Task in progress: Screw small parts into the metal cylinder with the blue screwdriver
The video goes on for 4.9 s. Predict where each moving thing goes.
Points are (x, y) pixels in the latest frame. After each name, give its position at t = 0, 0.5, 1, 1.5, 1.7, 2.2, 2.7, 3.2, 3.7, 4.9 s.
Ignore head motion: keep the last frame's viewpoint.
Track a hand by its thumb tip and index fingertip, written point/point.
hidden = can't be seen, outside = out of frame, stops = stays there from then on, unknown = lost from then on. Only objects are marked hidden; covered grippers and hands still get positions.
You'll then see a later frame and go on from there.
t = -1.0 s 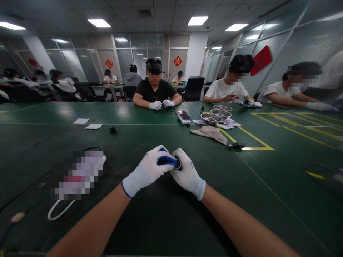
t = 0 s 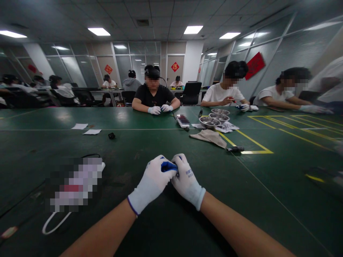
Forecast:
metal cylinder gearbox with shaft: (177, 171) (175, 171) (176, 170) (178, 170) (177, 169) (176, 170) (172, 169) (176, 166) (169, 154) (156, 157)
left hand: (175, 171)/(174, 171) (174, 171)/(174, 170) (176, 170)/(176, 168) (178, 171)/(177, 170) (175, 170)/(175, 169) (175, 172)/(174, 172) (173, 172)/(171, 168) (174, 169)/(175, 158) (168, 161)/(167, 152) (153, 161)/(153, 150)
right hand: (172, 170)/(170, 169) (172, 171)/(170, 169) (172, 170)/(170, 167) (173, 169)/(171, 165) (171, 170)/(169, 165) (170, 170)/(170, 167) (169, 172)/(170, 167) (170, 169)/(174, 162) (172, 163)/(179, 145) (184, 153)/(187, 147)

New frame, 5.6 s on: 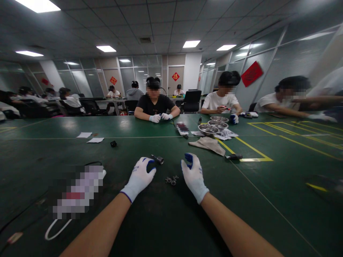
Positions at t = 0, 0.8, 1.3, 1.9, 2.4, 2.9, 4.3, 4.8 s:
metal cylinder gearbox with shaft: (234, 157) (234, 157) (234, 157) (234, 157) hidden hidden (183, 169) (184, 168)
left hand: (153, 168)/(153, 162) (154, 169)/(154, 164) (154, 170)/(155, 165) (154, 170)/(155, 165) (155, 171)/(156, 167) (155, 171)/(156, 167) (175, 167)/(173, 177) (174, 168)/(171, 175)
right hand: (182, 160)/(185, 155) (182, 160)/(184, 156) (183, 160)/(184, 156) (205, 151)/(208, 151) unknown

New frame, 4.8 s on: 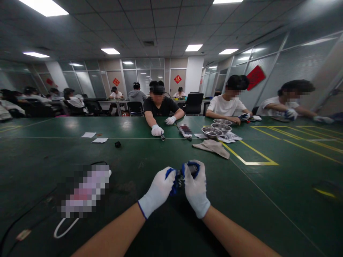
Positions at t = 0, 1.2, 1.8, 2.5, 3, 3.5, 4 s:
metal cylinder gearbox with shaft: (191, 170) (202, 162) (213, 162) (209, 163) (213, 164) (222, 160) (230, 156)
black cylindrical end piece: (176, 178) (162, 168) (165, 168) (150, 144) (159, 135) stops
left hand: (179, 169)/(177, 176) (158, 167)/(161, 162) (162, 173)/(163, 170) (150, 146)/(149, 144) (159, 136)/(157, 132) (176, 156)/(179, 156) (206, 167)/(207, 165)
right hand: (186, 163)/(189, 163) (207, 157)/(205, 155) (217, 156)/(215, 156) (213, 159)/(211, 159) (219, 162)/(216, 160) unknown

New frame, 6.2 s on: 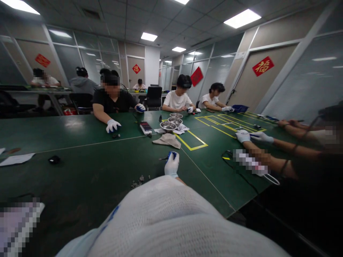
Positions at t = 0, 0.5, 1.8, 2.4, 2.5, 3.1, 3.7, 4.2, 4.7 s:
metal cylinder gearbox with shaft: (168, 157) (167, 158) (153, 162) (153, 162) (150, 166) (127, 175) stops
bunch of small metal gears: (139, 182) (139, 182) (139, 182) (139, 182) (139, 182) (137, 184) (139, 182) (146, 176) hidden
right hand: (172, 153)/(172, 153) (170, 153)/(169, 153) (147, 164)/(148, 158) (148, 165)/(149, 157) (143, 170)/(144, 160) (140, 185)/(141, 173) (139, 177)/(140, 168) (146, 173)/(145, 168) (147, 166)/(145, 163)

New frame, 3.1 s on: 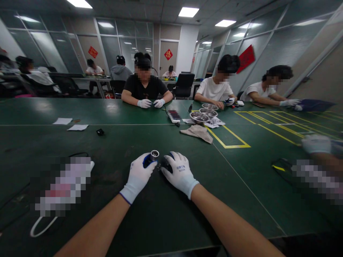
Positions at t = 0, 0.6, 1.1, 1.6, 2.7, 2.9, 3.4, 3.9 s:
metal cylinder gearbox with shaft: (153, 156) (154, 156) (155, 156) (155, 157) (157, 163) (158, 164) (160, 162) (160, 156)
bunch of small metal gears: (162, 166) (164, 165) (171, 161) hidden hidden hidden (262, 154) (262, 154)
left hand: (155, 161)/(153, 155) (156, 161)/(155, 156) (157, 161)/(156, 157) (157, 162)/(156, 157) (156, 168)/(156, 161) (157, 168)/(157, 161) (160, 167)/(161, 161) (156, 163)/(158, 157)
right hand: (163, 168)/(165, 157) (163, 160)/(164, 153) (170, 159)/(169, 154) (171, 152)/(169, 149) (255, 139)/(253, 146) (250, 140)/(250, 143) (172, 168)/(171, 151) (156, 157)/(158, 156)

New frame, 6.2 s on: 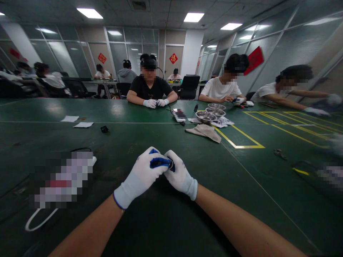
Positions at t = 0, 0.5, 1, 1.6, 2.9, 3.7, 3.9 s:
metal cylinder gearbox with shaft: (171, 165) (169, 167) (168, 165) (176, 157) (170, 165) (168, 169) (169, 168)
left hand: (167, 166)/(169, 165) (166, 169)/(165, 167) (165, 165)/(165, 163) (158, 164)/(166, 162) (167, 165)/(168, 165) (166, 168)/(168, 174) (166, 167)/(166, 170)
right hand: (161, 166)/(165, 166) (162, 169)/(165, 168) (163, 166)/(163, 166) (171, 160)/(171, 158) (163, 167)/(165, 166) (161, 169)/(163, 170) (162, 169)/(163, 169)

